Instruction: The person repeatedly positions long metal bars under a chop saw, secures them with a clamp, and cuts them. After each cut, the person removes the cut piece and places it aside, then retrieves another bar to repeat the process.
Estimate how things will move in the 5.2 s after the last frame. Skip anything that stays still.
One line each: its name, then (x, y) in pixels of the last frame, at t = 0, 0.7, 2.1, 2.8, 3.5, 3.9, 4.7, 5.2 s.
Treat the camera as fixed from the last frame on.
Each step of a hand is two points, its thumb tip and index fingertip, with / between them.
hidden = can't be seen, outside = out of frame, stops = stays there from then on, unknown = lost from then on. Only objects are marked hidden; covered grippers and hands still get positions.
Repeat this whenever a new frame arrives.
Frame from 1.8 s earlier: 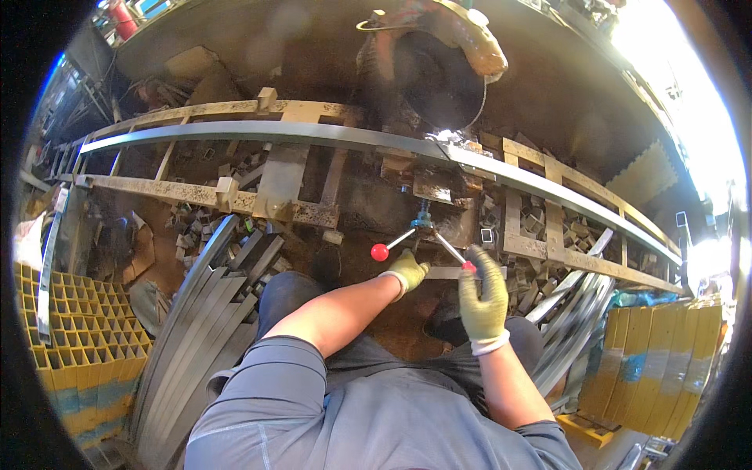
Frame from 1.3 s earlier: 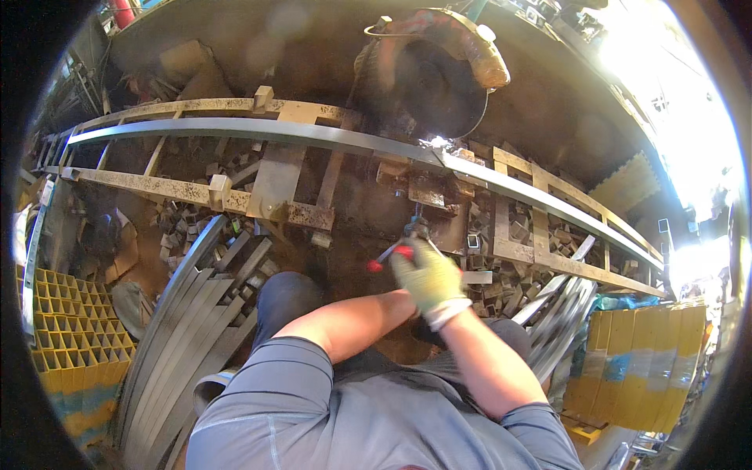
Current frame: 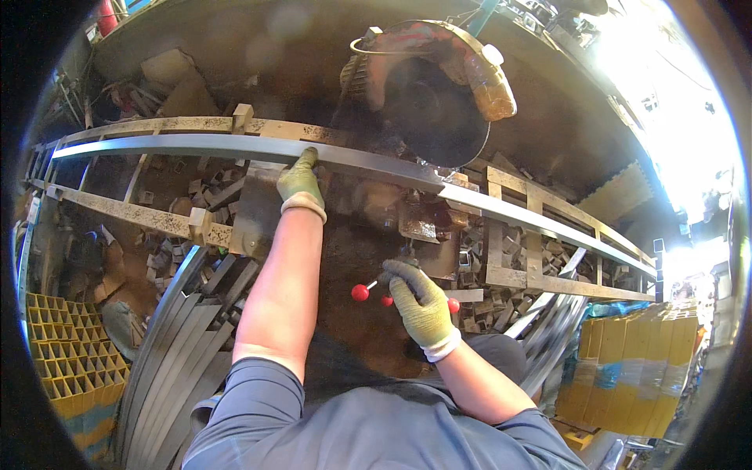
shorter square metal bar: (247, 147) (172, 175) (231, 343) outside (178, 444) (165, 430) (151, 404) (157, 356)
left hand: (313, 147)/(305, 152) (203, 166)/(209, 169) (141, 412)/(132, 334) outside/(305, 467) (178, 416)/(180, 404) (159, 399)/(163, 392) (150, 374)/(160, 363) (205, 347)/(211, 338)
right hand: (392, 282)/(388, 266) (367, 230)/(369, 199) (409, 254)/(423, 220) (433, 276)/(447, 247) (319, 320)/(289, 301) (256, 344)/(226, 335) (254, 360)/(231, 352) (356, 347)/(346, 333)

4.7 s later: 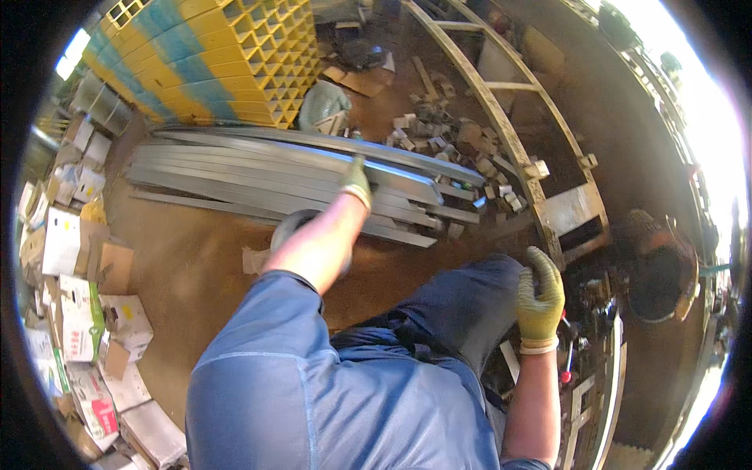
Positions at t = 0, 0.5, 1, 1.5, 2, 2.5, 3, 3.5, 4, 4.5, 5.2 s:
shorter square metal bar: (323, 162) (387, 161) hidden hidden hidden hidden hidden hidden hidden hidden hidden
long square metal bar: (613, 394) (613, 394) (613, 394) (613, 394) (650, 424) (645, 441) (639, 424) (630, 402) (616, 387) (616, 362) (648, 325)
left hand: (358, 156)/(366, 164) (425, 211)/(428, 213) (543, 227)/(549, 219) (608, 380)/(624, 374) (611, 382)/(619, 372) (620, 396)/(617, 383) (603, 370)/(621, 372) (606, 275)/(618, 275) (582, 185)/(600, 196) (571, 152)/(580, 163) (594, 247)/(604, 251)
right hand: (527, 273)/(532, 253) (548, 342)/(556, 329) (598, 401)/(605, 396) (601, 394)/(599, 382) (609, 400)/(609, 387) (611, 409)/(606, 398) (612, 408)/(605, 393) (611, 377)/(607, 368) (616, 388)/(617, 384) (611, 391)/(614, 388) (611, 392)/(615, 386)

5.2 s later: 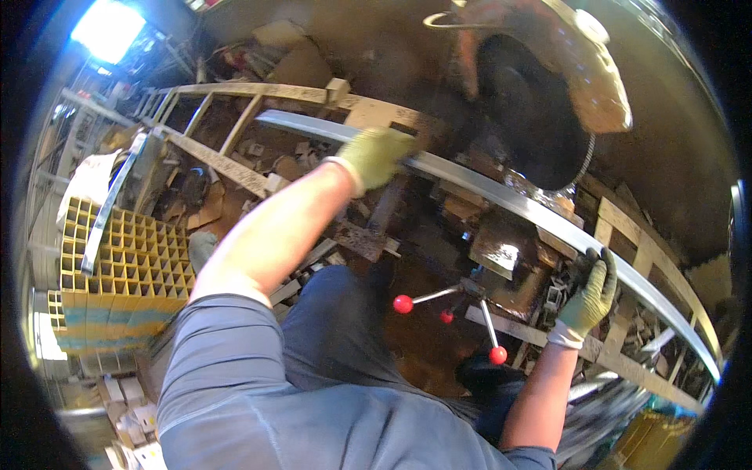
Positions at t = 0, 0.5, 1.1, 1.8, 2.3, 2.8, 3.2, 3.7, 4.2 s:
long square metal bar: (505, 197) (462, 179) (449, 171) (429, 164) (487, 189) (507, 199) (441, 167) (446, 169) (471, 182)
left hand: (395, 161)/(415, 146) (404, 173)/(421, 137) (349, 154)/(365, 126) (325, 137)/(348, 124) (353, 153)/(373, 124) (408, 168)/(430, 147) (431, 171)/(450, 161) (425, 176)/(450, 159) (424, 181)/(444, 157)
right hand: (602, 266)/(604, 250) (603, 266)/(602, 248) (609, 274)/(609, 256) (598, 269)/(597, 252) (594, 265)/(595, 251) (586, 266)/(587, 250) (570, 268)/(572, 250) (505, 317)/(521, 296) (411, 292)/(415, 290)

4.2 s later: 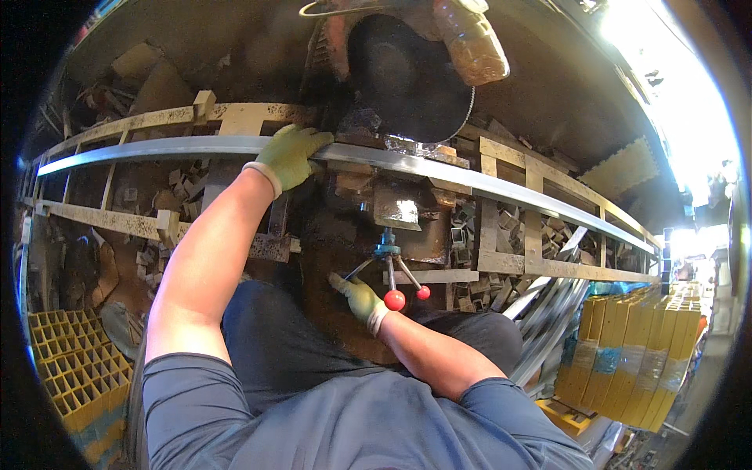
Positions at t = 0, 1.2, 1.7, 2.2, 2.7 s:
long square metal bar: (358, 155) (381, 156) (399, 159) (399, 159) (350, 153)
clamp handle with three red knobs: (387, 254) (384, 248) (381, 245) (372, 243) (385, 248)
left hand: (315, 165)/(329, 137) (307, 160)/(318, 126) (348, 267)/(349, 271) (346, 265)/(337, 267) (307, 152)/(297, 137)
right hand: (331, 275)/(332, 272) (425, 280)/(414, 267) (420, 276)/(410, 263) (417, 276)/(406, 263) (435, 271)/(437, 257)

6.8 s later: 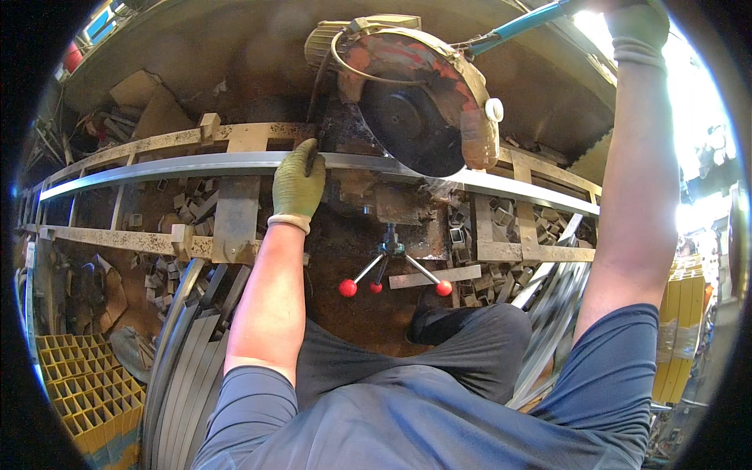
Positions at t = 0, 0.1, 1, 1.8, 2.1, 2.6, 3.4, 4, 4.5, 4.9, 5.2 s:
long square metal bar: (341, 161) (340, 161) (342, 161) (335, 162) (337, 161) (332, 162) (325, 162) (344, 161) stops
chop saw head with blue lever: hidden (418, 100) (420, 102) (418, 100) (419, 97) (413, 100) (416, 109) (418, 112) stops

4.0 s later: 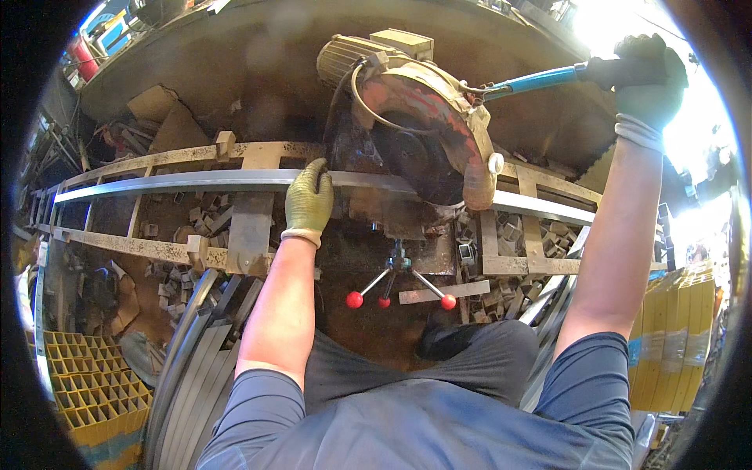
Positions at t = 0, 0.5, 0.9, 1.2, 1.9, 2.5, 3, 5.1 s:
chop saw head with blue lever: (421, 132) (421, 132) (423, 135) (424, 136) (422, 136) (424, 136) (423, 136) (411, 87)
right hand: (670, 59)/(650, 41) (676, 86)/(656, 61) (684, 112)/(668, 86) (683, 112)/(664, 86) (682, 115)/(667, 92) (680, 110)/(665, 96) (683, 118)/(666, 101) outside

